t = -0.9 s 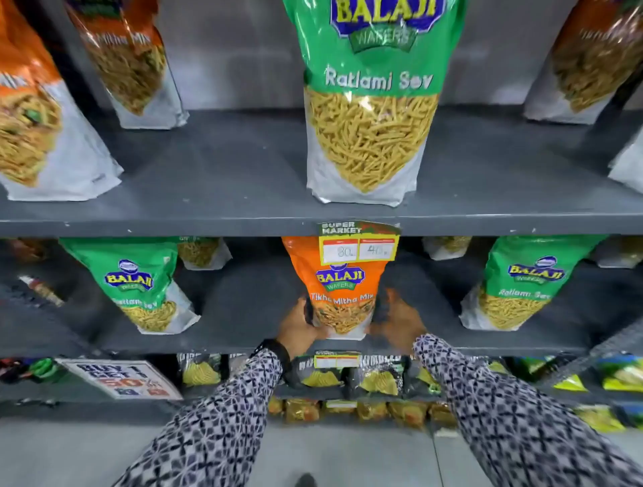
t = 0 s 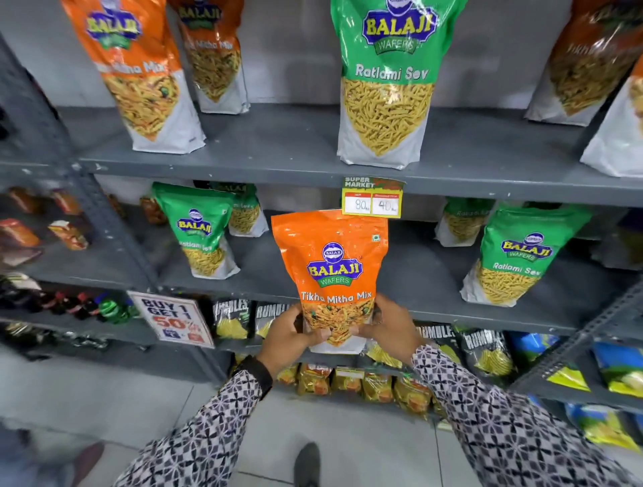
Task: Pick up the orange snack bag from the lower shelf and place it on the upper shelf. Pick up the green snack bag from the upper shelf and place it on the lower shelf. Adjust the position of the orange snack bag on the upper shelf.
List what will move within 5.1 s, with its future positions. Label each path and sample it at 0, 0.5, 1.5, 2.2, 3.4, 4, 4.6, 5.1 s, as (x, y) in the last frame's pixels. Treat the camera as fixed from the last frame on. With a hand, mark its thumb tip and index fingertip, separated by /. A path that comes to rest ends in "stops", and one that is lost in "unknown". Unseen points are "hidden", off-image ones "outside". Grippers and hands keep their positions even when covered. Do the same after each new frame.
orange Balaji Tikha Mitha Mix snack bag: (334, 280) (283, 133) (263, 68) (259, 71) (259, 71) (259, 71) (259, 71) (259, 63)
green Balaji Ratlami Sev snack bag: (389, 70) (389, 70) (389, 70) (391, 65) (359, 257) (358, 251) (354, 238) (354, 238)
left hand: (330, 331)/(323, 313) (283, 217)/(277, 190) (263, 121)/(247, 92) (374, 132)/(355, 97) (352, 299)/(340, 273) (346, 286)/(339, 257) (315, 233)/(311, 213) (261, 133)/(234, 96)
right hand: (350, 330)/(360, 306) (315, 215)/(337, 175) (285, 120)/(300, 87) (394, 126)/(416, 94) (366, 296)/(382, 277) (366, 284)/(379, 263) (368, 243)/(373, 234) (286, 137)/(311, 97)

